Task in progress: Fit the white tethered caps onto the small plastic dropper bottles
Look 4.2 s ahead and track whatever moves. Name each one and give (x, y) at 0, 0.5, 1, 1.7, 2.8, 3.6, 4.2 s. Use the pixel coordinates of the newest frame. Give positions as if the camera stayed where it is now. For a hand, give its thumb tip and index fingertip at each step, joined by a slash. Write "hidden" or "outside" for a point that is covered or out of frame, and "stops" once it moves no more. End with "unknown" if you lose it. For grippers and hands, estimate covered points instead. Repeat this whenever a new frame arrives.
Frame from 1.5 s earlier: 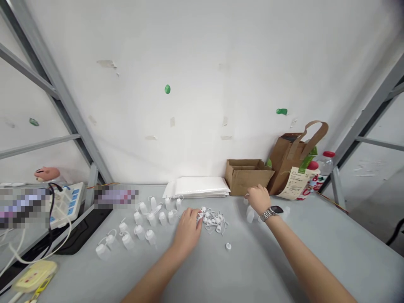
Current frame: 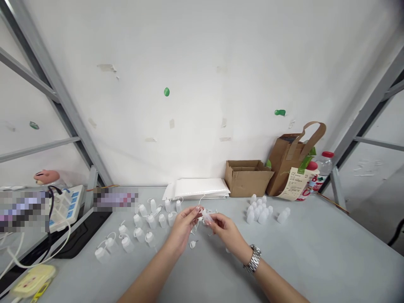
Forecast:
left hand: (200, 208)/(202, 208) (206, 214)/(210, 210) (205, 215)/(213, 210) (202, 215)/(211, 213) (207, 219)/(215, 214) (206, 215)/(210, 216) (203, 214)/(212, 208)
right hand: (206, 220)/(205, 223) (205, 221)/(206, 221) (204, 221)/(206, 226) (209, 221)/(205, 233) (202, 226)/(206, 225) (203, 224)/(202, 225) (206, 223)/(209, 225)

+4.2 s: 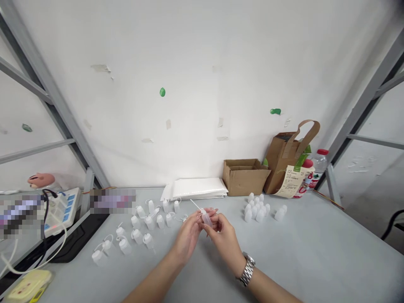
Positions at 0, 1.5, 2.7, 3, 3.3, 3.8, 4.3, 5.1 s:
right hand: (204, 222)/(207, 224) (206, 224)/(208, 227) (205, 223)/(205, 227) (207, 223)/(203, 230) (208, 222)/(202, 231) (208, 224)/(202, 228) (205, 228)/(198, 232) (203, 222)/(208, 222)

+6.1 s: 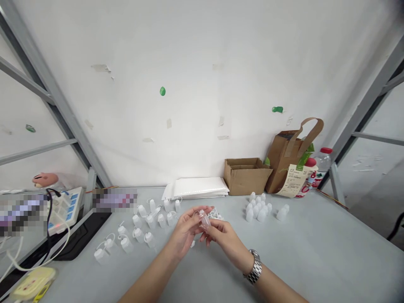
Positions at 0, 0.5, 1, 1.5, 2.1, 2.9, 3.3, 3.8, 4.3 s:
small translucent dropper bottle: (205, 221) (209, 220) (209, 222) (209, 219) (225, 202) (211, 212) (208, 221) stops
left hand: (203, 213)/(208, 209) (203, 216)/(208, 208) (204, 216)/(208, 209) (204, 216)/(208, 207) (203, 214)/(203, 211) (198, 207)/(199, 207) (198, 207)/(200, 208) (203, 212)/(201, 209) (201, 210)/(200, 207)
right hand: (202, 222)/(197, 233) (204, 224)/(204, 225) (209, 224)/(207, 220) (204, 222)/(204, 224) (221, 204)/(218, 209) (207, 219)/(208, 215) (206, 226)/(209, 225) (209, 226)/(209, 227) (212, 211)/(209, 223)

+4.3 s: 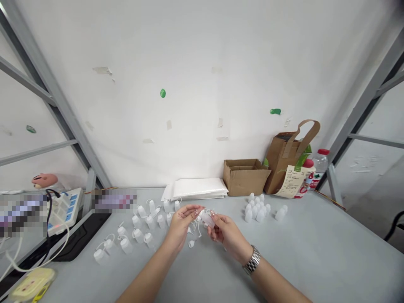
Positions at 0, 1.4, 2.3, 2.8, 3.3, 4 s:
left hand: (199, 211)/(199, 207) (199, 208)/(199, 205) (201, 212)/(200, 210) (203, 212)/(204, 216) (192, 203)/(196, 198) (195, 205)/(199, 200)
right hand: (211, 212)/(208, 223) (205, 220)/(206, 223) (209, 214)/(208, 229) (216, 207)/(212, 222) (212, 213)/(213, 228) (213, 214)/(213, 226)

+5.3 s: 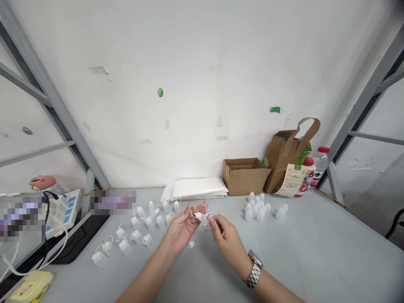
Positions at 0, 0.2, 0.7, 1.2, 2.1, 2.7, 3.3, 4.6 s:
small translucent dropper bottle: (205, 220) (209, 213) (206, 216) (209, 216) stops
white tethered cap: (198, 216) (202, 209) (200, 214) stops
left hand: (193, 207)/(192, 208) (192, 205)/(193, 209) (191, 205)/(190, 203) (196, 212)/(192, 205) (196, 212)/(197, 208) (195, 211)/(197, 209) (196, 212)/(198, 211) (200, 211)/(201, 208)
right hand: (211, 219)/(210, 230) (216, 212)/(215, 229) (211, 216)/(212, 230) (213, 219)/(213, 225) stops

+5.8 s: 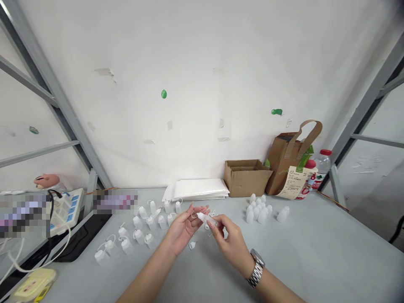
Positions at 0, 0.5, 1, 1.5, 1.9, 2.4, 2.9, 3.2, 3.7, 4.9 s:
small translucent dropper bottle: (209, 221) (209, 220) (209, 222) (207, 219) (212, 206) (168, 237) (161, 235) stops
white tethered cap: (201, 216) (201, 216) (201, 217) (200, 215) (211, 200) (167, 233) (160, 230) stops
small translucent dropper bottle: (249, 216) (249, 216) (249, 216) (249, 216) (249, 216) (249, 216) (249, 216) (250, 214) (236, 217) (225, 216)
left hand: (193, 206)/(201, 208) (194, 206)/(202, 208) (199, 208)/(207, 211) (195, 206)/(203, 207) (198, 222)/(201, 211) (231, 287)/(234, 276) unknown
right hand: (211, 224)/(210, 226) (211, 224)/(210, 226) (210, 225)/(210, 229) (209, 223)/(207, 225) (208, 209)/(210, 213) (167, 243)/(172, 241) (199, 223)/(198, 217) (248, 212)/(252, 210) (235, 215)/(234, 215) (220, 212)/(222, 219)

